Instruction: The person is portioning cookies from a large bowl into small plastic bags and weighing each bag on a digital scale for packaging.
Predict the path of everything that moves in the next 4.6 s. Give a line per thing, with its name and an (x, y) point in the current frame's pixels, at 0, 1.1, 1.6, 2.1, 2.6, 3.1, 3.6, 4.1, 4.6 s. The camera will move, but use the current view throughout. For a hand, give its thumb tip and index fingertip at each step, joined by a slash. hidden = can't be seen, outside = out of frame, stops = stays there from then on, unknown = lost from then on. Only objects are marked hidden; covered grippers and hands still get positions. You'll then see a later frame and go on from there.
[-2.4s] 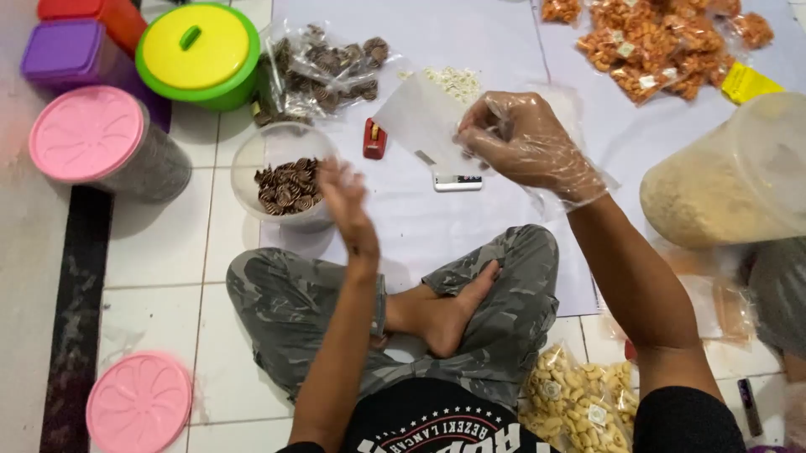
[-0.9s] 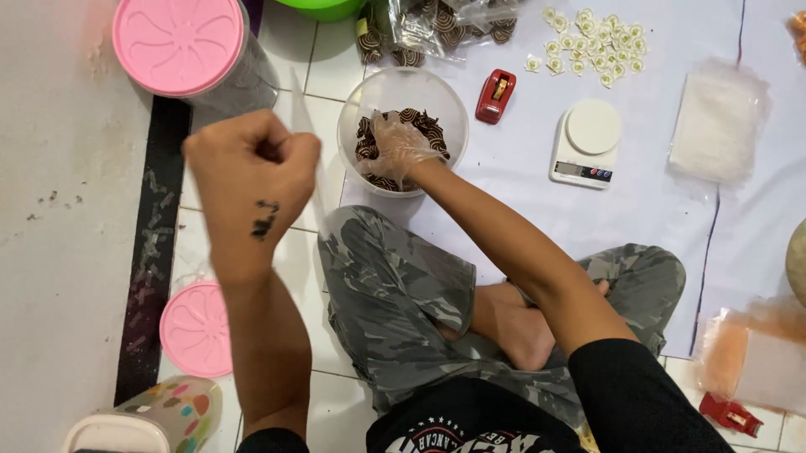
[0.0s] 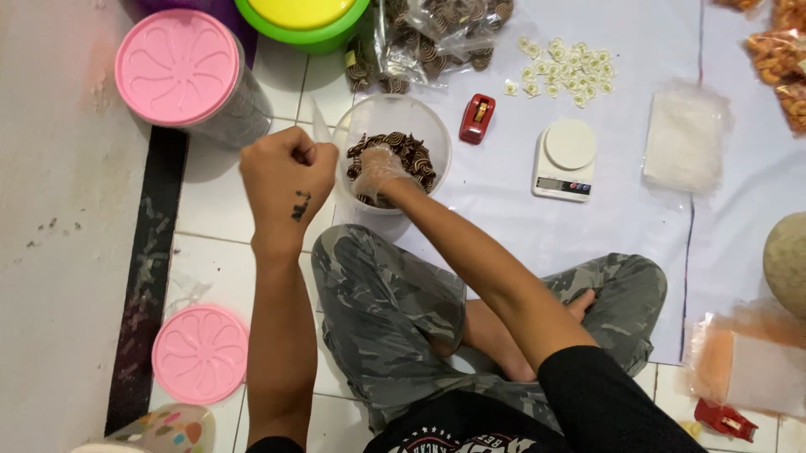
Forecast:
small clear plastic bag: (327, 136) (388, 152) (404, 163) (409, 159) (405, 166) (353, 138) stops
handful of brown spiral cookies: hidden (407, 135) (426, 121) (433, 135) (413, 143) hidden hidden hidden hidden
left hand: (312, 154)/(311, 176) (373, 120)/(372, 134) (407, 128)/(402, 143) (407, 128)/(408, 144) (402, 119)/(403, 141) (322, 96)/(306, 128) (319, 104)/(321, 129) stops
right hand: (359, 190)/(362, 175) (403, 127)/(400, 114) (426, 114)/(416, 98) (425, 139)/(433, 120) (404, 154)/(399, 128) (415, 140)/(394, 142) (396, 155)/(398, 150) (375, 137)/(382, 147) (381, 136)/(385, 165)

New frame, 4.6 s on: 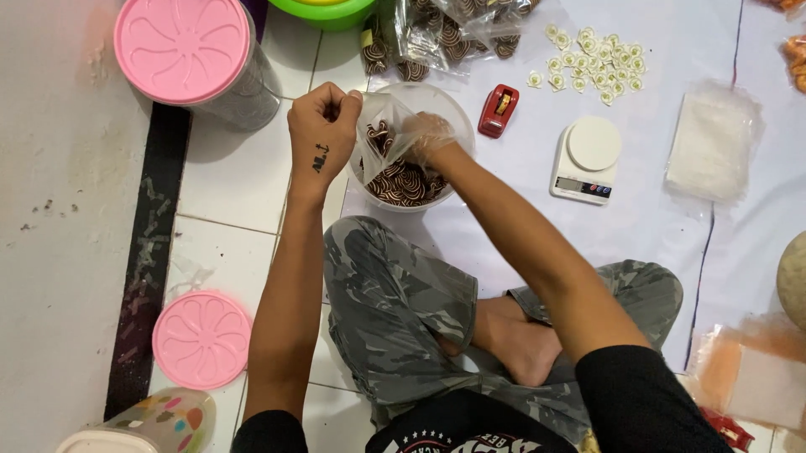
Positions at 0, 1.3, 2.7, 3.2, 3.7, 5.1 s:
small clear plastic bag: (384, 136) (389, 139) (402, 154) (383, 144) (382, 144) (630, 138)
left hand: (351, 96)/(352, 121) (357, 105)/(355, 131) (384, 116)/(370, 144) (347, 111)/(333, 140) (339, 122)/(341, 141) (508, 191)/(492, 217)
right hand: (404, 126)/(405, 157) (398, 187)/(395, 160) (397, 100)/(398, 87) (459, 81)/(446, 98) (414, 178)/(414, 170) (665, 94)/(650, 97)

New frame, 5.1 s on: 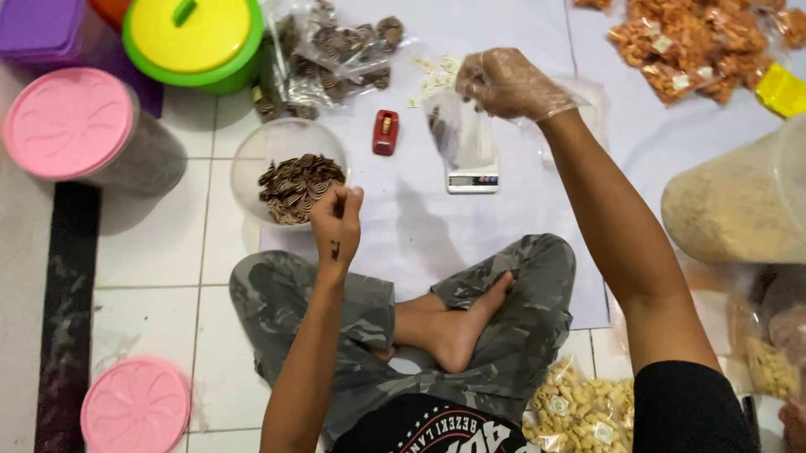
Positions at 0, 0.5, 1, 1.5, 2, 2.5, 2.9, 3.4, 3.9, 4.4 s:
small clear plastic bag: (453, 126) (485, 116) (487, 144) (484, 144) (484, 144) (470, 172) (434, 208) (384, 199) (363, 209) (204, 268)
left hand: (356, 188)/(351, 213) (387, 219)/(379, 235) (400, 226)/(396, 235) (394, 231)/(390, 240) (399, 234)/(395, 241) (386, 200)/(403, 208) (385, 199)/(404, 183) (384, 214)/(409, 206) (326, 209)/(352, 204) (135, 282)/(171, 275)
right hand: (465, 87)/(458, 91) (530, 105)/(518, 116) (504, 166)/(501, 163) (502, 169)/(517, 169) (497, 156)/(516, 139) (490, 138)/(479, 136) (445, 168)/(436, 114) (364, 136)/(347, 112) (401, 108)/(391, 112) (314, 194)/(310, 186)

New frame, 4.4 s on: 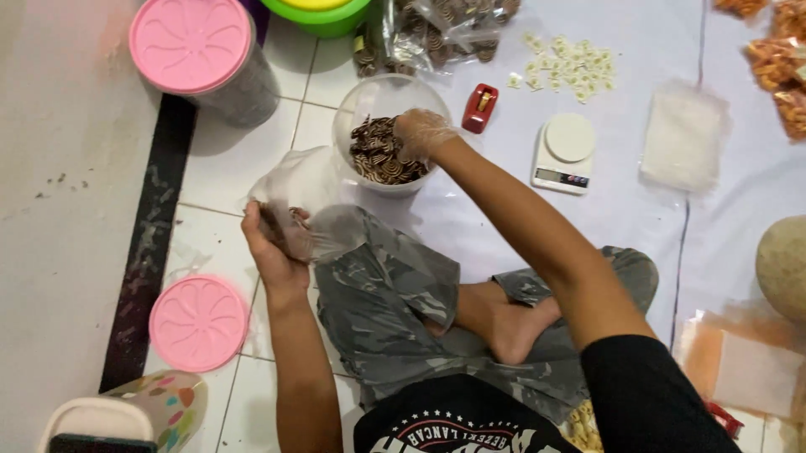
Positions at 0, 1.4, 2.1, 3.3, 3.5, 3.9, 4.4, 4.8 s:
small clear plastic bag: (300, 204) (520, 156) (587, 131) (598, 133) (598, 133) (598, 133) (620, 132) (554, 192)
left hand: (247, 202)/(274, 203) (475, 160)/(515, 150) (489, 168)/(497, 172) (464, 194)/(468, 197) (465, 195)/(468, 198) (462, 194)/(462, 199) (478, 193)/(481, 200) (510, 184)/(534, 186)
right hand: (405, 155)/(401, 145) (593, 174)/(598, 153) (614, 111)/(612, 112) (628, 136)/(662, 129) (629, 138)/(661, 132) (630, 133)/(658, 136) (622, 124)/(621, 118) (638, 203)/(635, 193)

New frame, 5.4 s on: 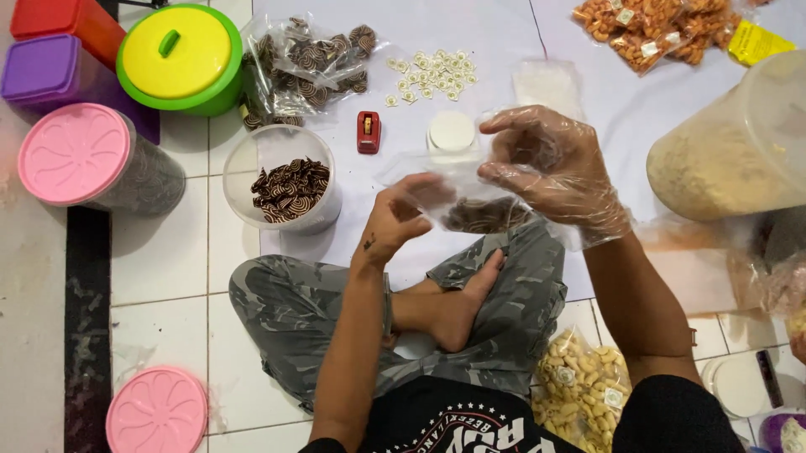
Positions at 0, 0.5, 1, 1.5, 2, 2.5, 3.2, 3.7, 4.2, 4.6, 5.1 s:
small clear plastic bag: (463, 195) (431, 190) (448, 183) (448, 201) (458, 157) (485, 171) (500, 139) (530, 140) (510, 175) (522, 168) (511, 172)
left hand: (436, 231)/(440, 176) (395, 168)/(419, 172) (400, 153)/(409, 154) (466, 159)/(460, 143) (485, 112)/(473, 117) (514, 141)/(508, 145) (466, 121)/(414, 82) (516, 146)/(535, 134) (515, 127)/(528, 128) (502, 166)/(497, 122) (513, 165)/(502, 135)
right hand: (479, 174)/(481, 125) (463, 213)/(462, 204) (498, 193)/(484, 206) (498, 192)/(490, 205) (502, 197)/(501, 194) (505, 189)/(531, 143) (562, 132)/(541, 125) (479, 186)/(491, 167) (551, 149)/(546, 143) (560, 148)/(559, 140) (548, 153)/(547, 147)

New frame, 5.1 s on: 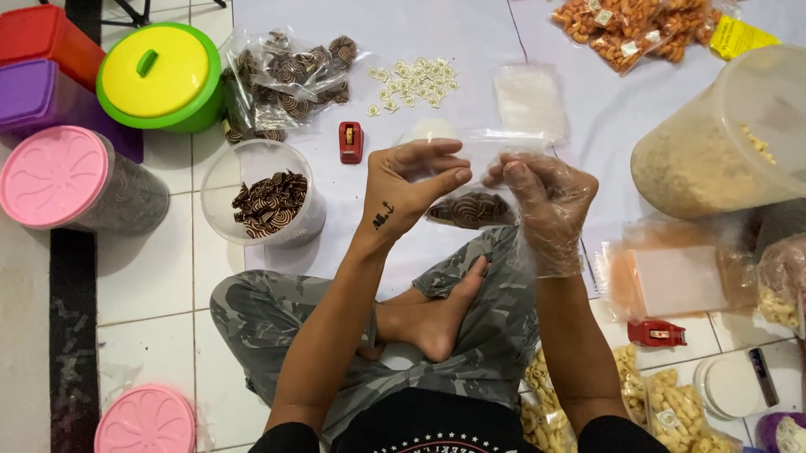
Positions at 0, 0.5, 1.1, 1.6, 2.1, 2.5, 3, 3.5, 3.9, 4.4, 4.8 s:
small clear plastic bag: (472, 182) (465, 184) (461, 186) (456, 183) (448, 192) (439, 187) (437, 182) (463, 202) (445, 215) (462, 213) (463, 222)
left hand: (473, 176)/(462, 146) (459, 174)/(454, 144) (422, 154)/(446, 144) (419, 150)/(436, 141) (402, 156)/(413, 155) (385, 157)/(398, 160) (399, 159)/(395, 133) (438, 179)/(453, 146) (462, 180)/(466, 192) (472, 191)/(469, 193) (474, 196)/(470, 201)
right hand: (506, 163)/(506, 157) (499, 165)/(499, 160) (508, 158)/(503, 147) (506, 149)/(506, 140) (509, 151)/(510, 150) (504, 170)/(496, 163) (483, 158)/(496, 142) (467, 168)/(466, 151) (474, 179)/(472, 162) (479, 184)/(474, 166) (478, 194)/(471, 174)

